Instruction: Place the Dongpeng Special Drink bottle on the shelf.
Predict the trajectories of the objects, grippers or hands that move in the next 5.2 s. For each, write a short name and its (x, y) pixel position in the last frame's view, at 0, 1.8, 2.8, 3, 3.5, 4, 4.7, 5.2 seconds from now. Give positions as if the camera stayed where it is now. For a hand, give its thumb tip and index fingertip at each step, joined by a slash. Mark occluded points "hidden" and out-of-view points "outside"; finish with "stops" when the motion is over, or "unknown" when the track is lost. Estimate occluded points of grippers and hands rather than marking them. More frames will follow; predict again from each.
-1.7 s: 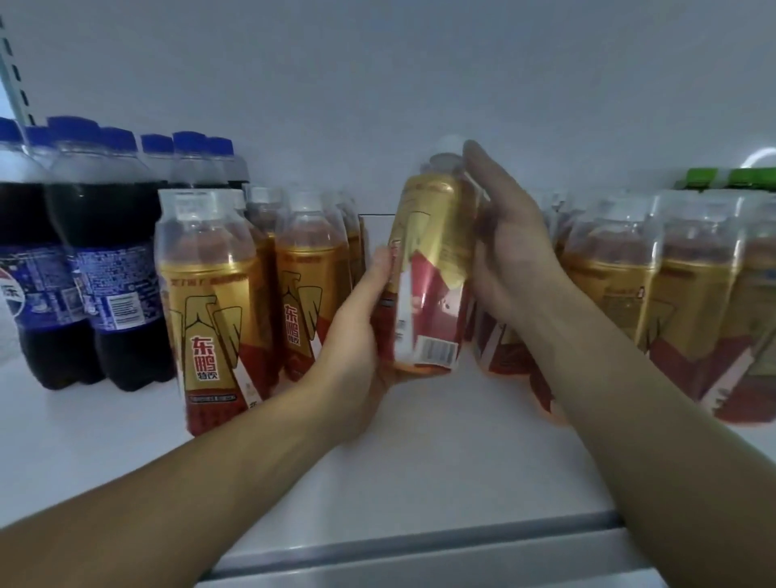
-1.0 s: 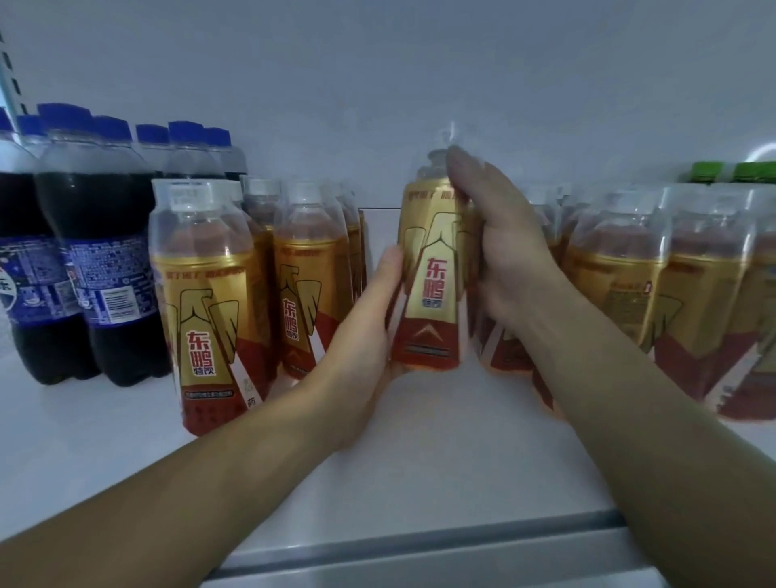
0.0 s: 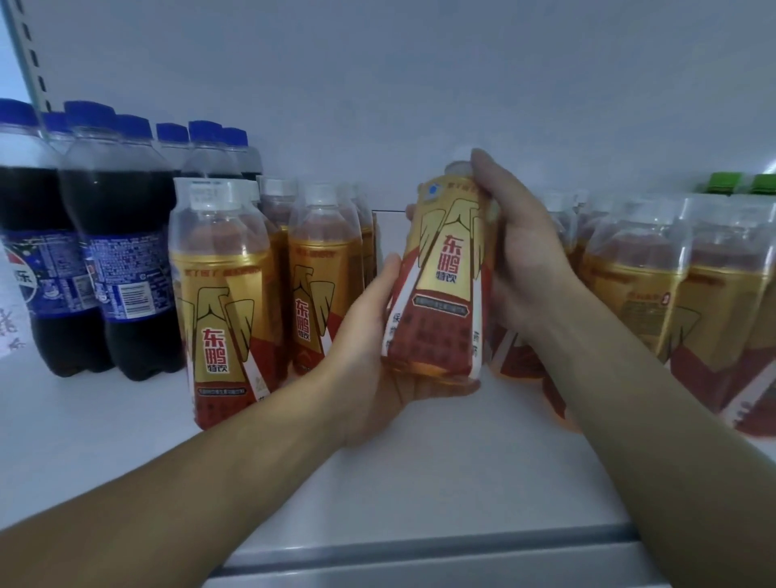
gold and red Dongpeng drink bottle: (444, 269) (450, 274) (450, 236) (430, 298) (317, 326) (319, 318) (306, 307) (306, 307)
gold and red Dongpeng drink bottle: (630, 297) (630, 297) (630, 297) (630, 297) (630, 297) (630, 297) (597, 317) (486, 245)
left hand: (405, 251)/(464, 290) (431, 229)/(491, 274) (464, 312)/(424, 198) (411, 270)/(363, 118) (231, 337)/(175, 254) (227, 336)/(173, 250) (612, 343)/(576, 284) (503, 250)/(491, 224)
right hand: (455, 163)/(424, 188) (437, 187)/(410, 212) (393, 263)/(414, 193) (391, 266)/(398, 239) (277, 384)/(324, 318) (292, 407)/(342, 329) (563, 222)/(606, 190) (488, 88)/(487, 97)

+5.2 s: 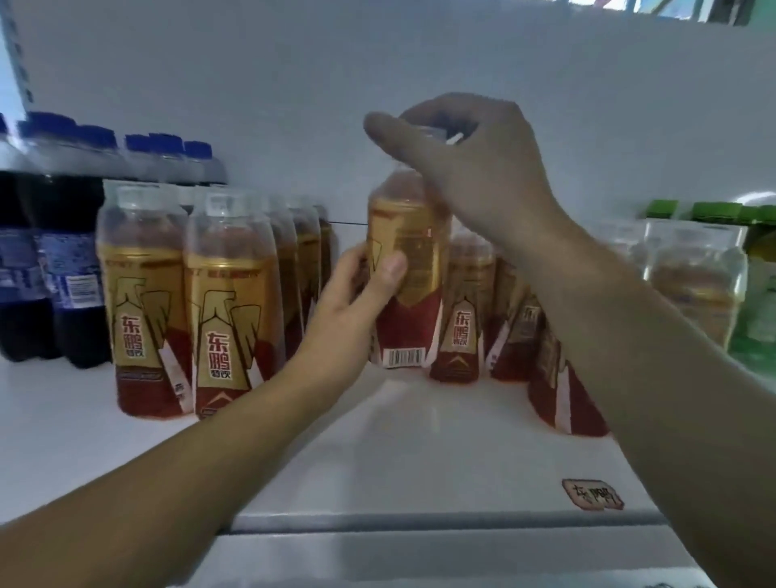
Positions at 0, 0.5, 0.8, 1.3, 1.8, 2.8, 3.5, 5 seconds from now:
gold and red Dongpeng drink bottle: (409, 255) (400, 270) (393, 295) (376, 271) (374, 271) (395, 271) (390, 275) (379, 261)
left hand: (400, 256)/(405, 235) (349, 223)/(410, 254) (363, 264)/(413, 300) (334, 252)/(401, 284) (339, 248)/(397, 271) (355, 261)/(408, 283) (360, 266)/(418, 294) (321, 245)/(373, 264)
right hand: (380, 114)/(397, 122) (400, 154)/(388, 189) (381, 187)/(365, 215) (355, 160)/(328, 195) (363, 186)/(355, 207) (381, 179)/(382, 178) (375, 169)/(390, 170) (357, 282)/(334, 196)

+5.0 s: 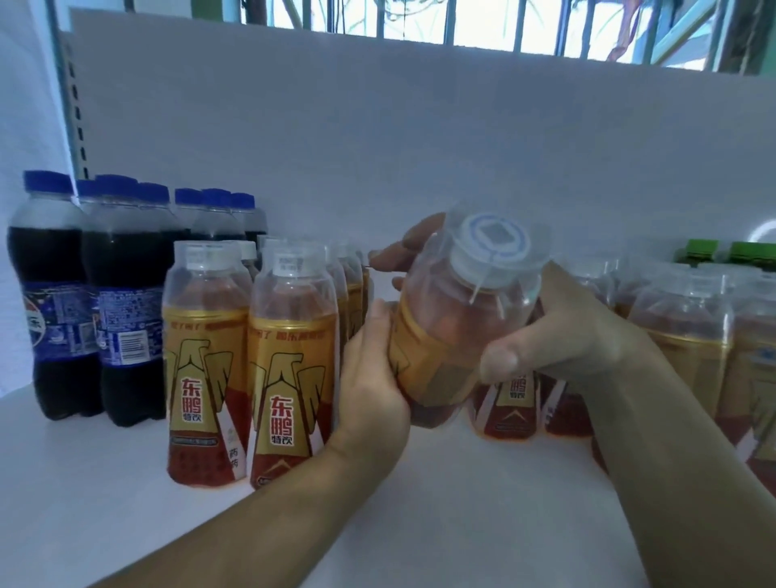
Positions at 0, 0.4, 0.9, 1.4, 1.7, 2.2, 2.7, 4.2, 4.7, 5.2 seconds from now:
gold and red Dongpeng drink bottle: (458, 321) (463, 289) (399, 331) (394, 313) (393, 310) (400, 298) stops
gold and red Dongpeng drink bottle: (508, 388) (508, 388) (508, 388) (508, 388) (508, 388) (515, 363) (516, 346) (549, 353) (544, 348) (545, 342)
left hand: (383, 300)/(439, 319) (458, 309)/(493, 211) (346, 297)/(342, 266) (338, 300)/(336, 283) (337, 300)/(338, 285) (397, 311)/(398, 285) (531, 370)/(479, 318) (471, 320)/(514, 340) (456, 312)/(504, 332) (453, 307)/(492, 321)
right hand: (456, 352)/(406, 255) (438, 231)/(418, 218) (365, 315)/(422, 267) (363, 316)/(390, 309) (371, 311)/(411, 292) (454, 235)/(456, 222) (475, 234)/(490, 223) (516, 227)/(482, 245) (512, 230)/(486, 252) (521, 221)/(505, 233)

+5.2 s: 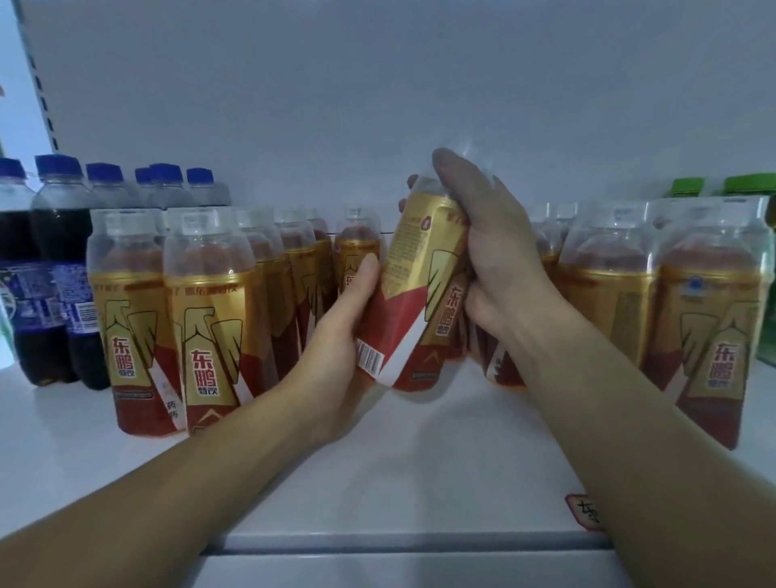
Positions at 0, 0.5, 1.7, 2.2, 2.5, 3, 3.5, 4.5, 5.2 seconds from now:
gold and red Dongpeng drink bottle: (418, 279) (411, 282) (386, 294) (391, 281) (367, 270) (309, 245) (342, 295) (339, 285) (338, 284)
gold and red Dongpeng drink bottle: (314, 266) (314, 266) (314, 266) (314, 266) (314, 266) (314, 266) (314, 266) (314, 266) (354, 277)
left hand: (369, 258)/(423, 273) (369, 261)/(424, 286) (355, 271)/(415, 290) (333, 240)/(416, 292) unknown
right hand: (425, 161)/(421, 178) (421, 159)/(402, 194) (367, 203)/(402, 181) (382, 171)/(359, 217) unknown

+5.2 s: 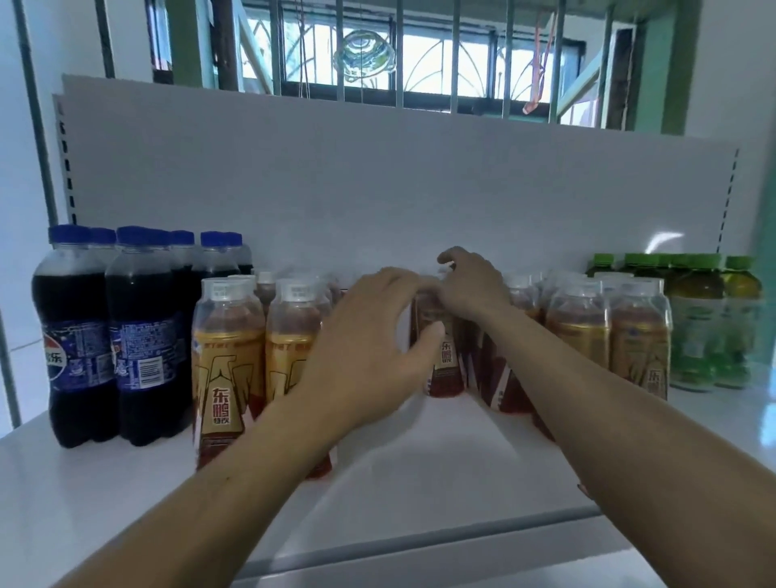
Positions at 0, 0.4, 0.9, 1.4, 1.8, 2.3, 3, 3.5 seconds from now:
gold and red Dongpeng drink bottle: (441, 336) (430, 319) (458, 346) (468, 346) (472, 340) (460, 342) stops
left hand: (442, 318)/(445, 283) (461, 333)/(395, 296) (463, 350)/(441, 338) (453, 323)/(460, 339) (426, 323)/(461, 342) (417, 323)/(447, 339) (422, 324)/(466, 354) (416, 332)/(457, 355)
right hand: (425, 275)/(439, 258) (408, 243)/(420, 230) (446, 257)/(444, 258) (447, 253)/(434, 268) (453, 251)/(434, 261) (454, 254)/(430, 273) (447, 263)/(416, 281) (445, 260)/(433, 261)

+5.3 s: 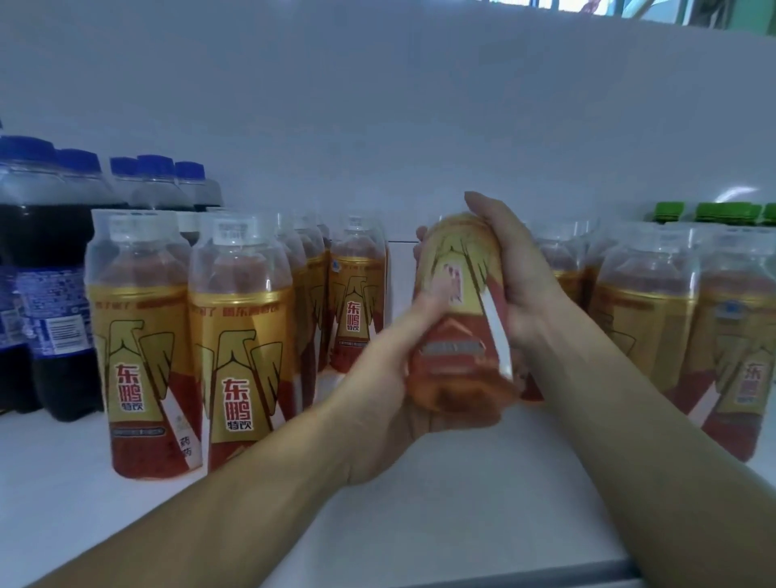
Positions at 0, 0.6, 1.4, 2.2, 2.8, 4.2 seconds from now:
gold and red Dongpeng drink bottle: (462, 313) (436, 281) (418, 321) (350, 316) stops
gold and red Dongpeng drink bottle: hidden hidden (466, 225) (466, 225) (450, 275) (549, 280)
left hand: (460, 284)/(503, 331) (460, 362)/(419, 290) (324, 230)/(329, 184) (324, 250)/(316, 242) (339, 248)/(325, 256) (446, 247)/(470, 265)
right hand: (452, 200)/(416, 224) (463, 229)/(406, 206) (382, 289)/(420, 241) (336, 319)/(349, 296) (407, 224)/(431, 212) (465, 172)/(458, 181)

